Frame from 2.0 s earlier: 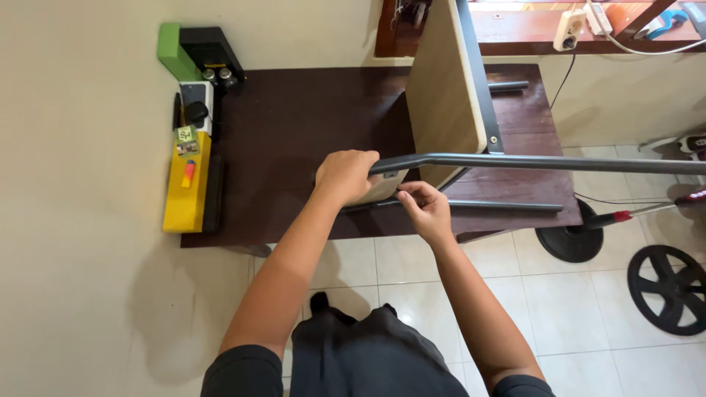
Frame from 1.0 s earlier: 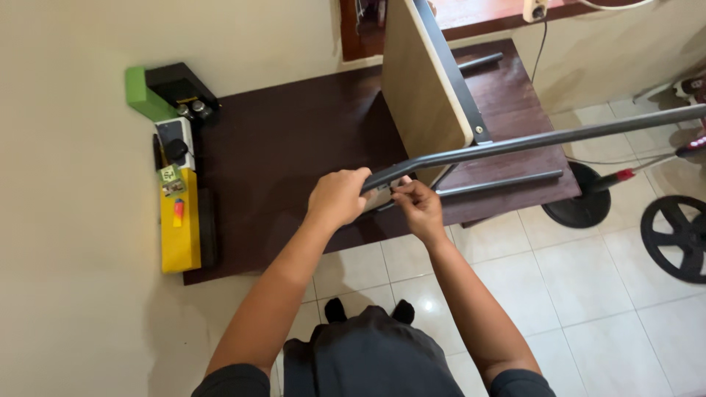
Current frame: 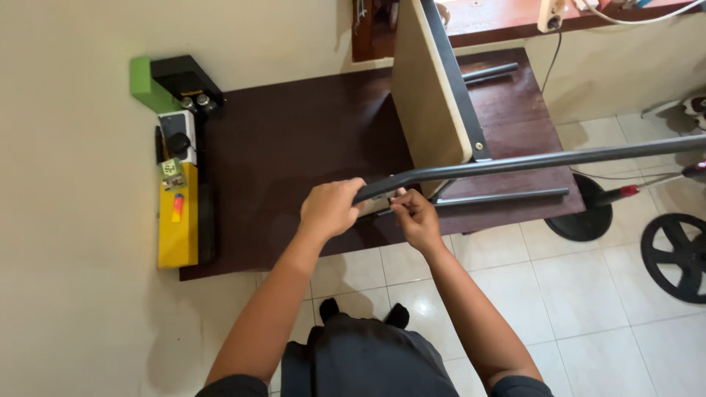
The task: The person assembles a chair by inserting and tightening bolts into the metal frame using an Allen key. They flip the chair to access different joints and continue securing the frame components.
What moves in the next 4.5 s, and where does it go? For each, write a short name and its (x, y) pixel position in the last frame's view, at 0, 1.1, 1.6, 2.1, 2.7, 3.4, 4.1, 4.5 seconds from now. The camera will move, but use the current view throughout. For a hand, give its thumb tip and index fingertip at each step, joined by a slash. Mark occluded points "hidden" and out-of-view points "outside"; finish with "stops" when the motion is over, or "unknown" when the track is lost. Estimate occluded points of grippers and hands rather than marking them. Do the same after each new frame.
right hand: (393, 205)/(395, 205) (385, 202)/(383, 198) (385, 202)/(387, 201) (386, 202)/(382, 200) (379, 203)/(383, 200) stops

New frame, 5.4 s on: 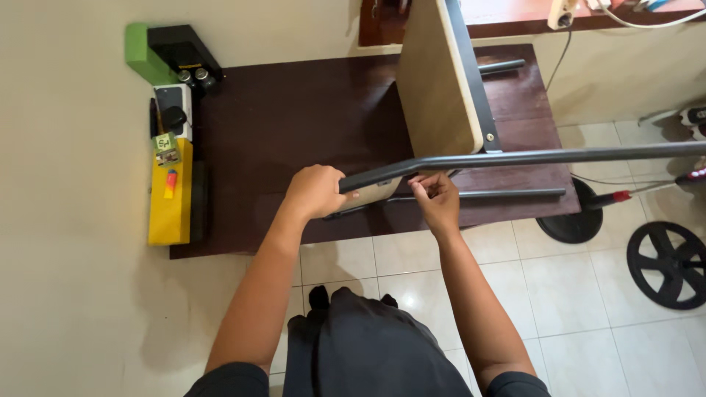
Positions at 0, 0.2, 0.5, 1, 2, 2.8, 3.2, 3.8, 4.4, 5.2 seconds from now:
left hand: (359, 197)/(339, 194) (359, 197)/(340, 197) (359, 196)/(338, 196) (362, 189)/(352, 176) (330, 210)/(333, 222) (310, 218)/(294, 189) (369, 191)/(365, 186) (367, 193)/(362, 185) (371, 191)/(368, 185) (373, 191)/(366, 183)
right hand: (414, 181)/(420, 184) (417, 177)/(416, 177) (422, 176)/(414, 176) (386, 214)/(384, 184) (380, 207)/(382, 192) (394, 185)/(392, 186) (396, 188)/(392, 184) (400, 205)/(400, 201) (388, 198)/(390, 194) (393, 192)/(392, 190)

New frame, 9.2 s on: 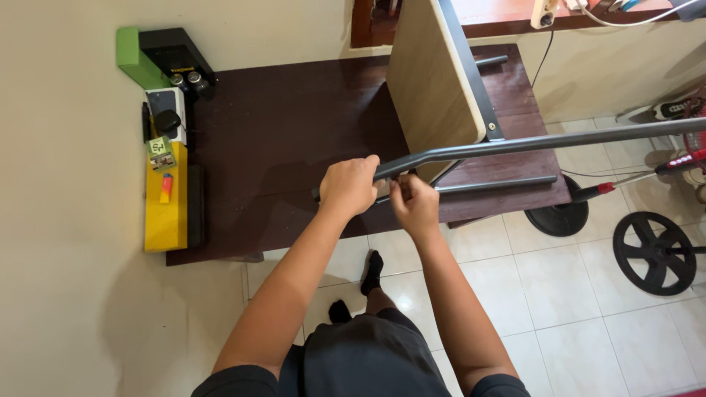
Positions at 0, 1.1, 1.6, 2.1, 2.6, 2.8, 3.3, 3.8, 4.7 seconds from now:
right hand: (394, 183)/(397, 185) (404, 180)/(391, 191) (399, 200)/(396, 195) (415, 212)/(412, 204) (407, 215)/(394, 216) (412, 203)/(402, 200) (407, 184)/(409, 173) (426, 157)/(422, 181) (438, 192)/(428, 189)

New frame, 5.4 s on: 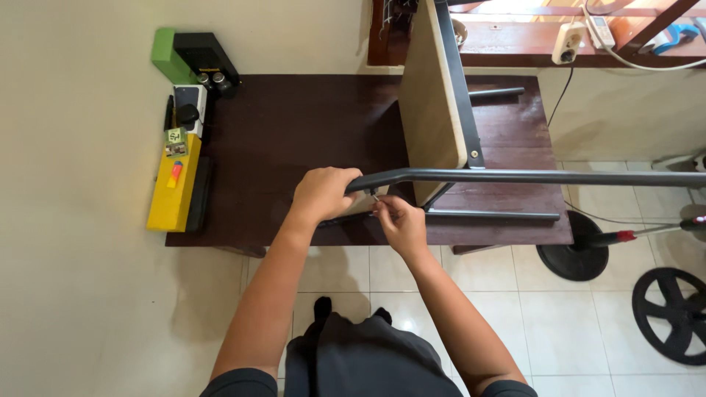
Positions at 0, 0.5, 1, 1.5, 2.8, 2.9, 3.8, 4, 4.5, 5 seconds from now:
metal-framed chair with wooden seat and backrest: (437, 150) (429, 148) (427, 150) (425, 149) (423, 150) (423, 150) (422, 150) stops
left hand: (355, 196)/(359, 184) (351, 194)/(352, 186) (350, 194)/(349, 187) (348, 197)/(348, 188) stops
right hand: (380, 203)/(378, 200) (377, 203)/(379, 207) (377, 203)/(372, 204) (376, 198)/(370, 199) (365, 192)/(373, 198) (369, 191)/(373, 198) (383, 190)/(373, 198) (379, 190)/(372, 199) (371, 191)/(373, 198) (371, 192)/(366, 202)

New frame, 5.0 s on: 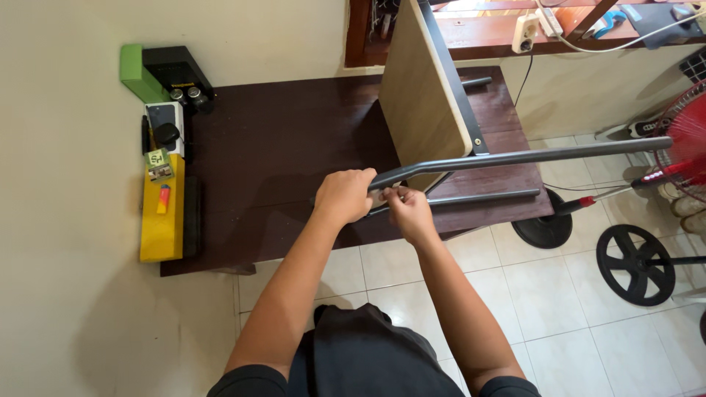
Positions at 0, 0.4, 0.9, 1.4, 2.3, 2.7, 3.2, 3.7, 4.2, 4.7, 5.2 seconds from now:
Allen key: (395, 194) (390, 190) (388, 190) (387, 192) (389, 190) (391, 191) (388, 193) (391, 192) (392, 193) (394, 194) (390, 211)
left hand: (366, 195)/(366, 188) (364, 197)/(365, 187) (364, 197)/(366, 188) (369, 196)/(364, 189) (377, 194)/(368, 181) (371, 194)/(369, 189) (375, 193)/(367, 188) (375, 193)/(369, 188) (370, 196)/(370, 186) (373, 196)/(373, 187) (386, 186)/(374, 180)
right hand: (386, 189)/(382, 200) (385, 192)/(390, 197) (385, 194)/(392, 197) (393, 187)/(384, 199) (390, 185)/(387, 200) (387, 192)/(393, 198) (393, 187)/(386, 202) (386, 191)/(394, 197) (393, 188)/(383, 202) (390, 197)/(395, 196) (393, 212)/(387, 218)

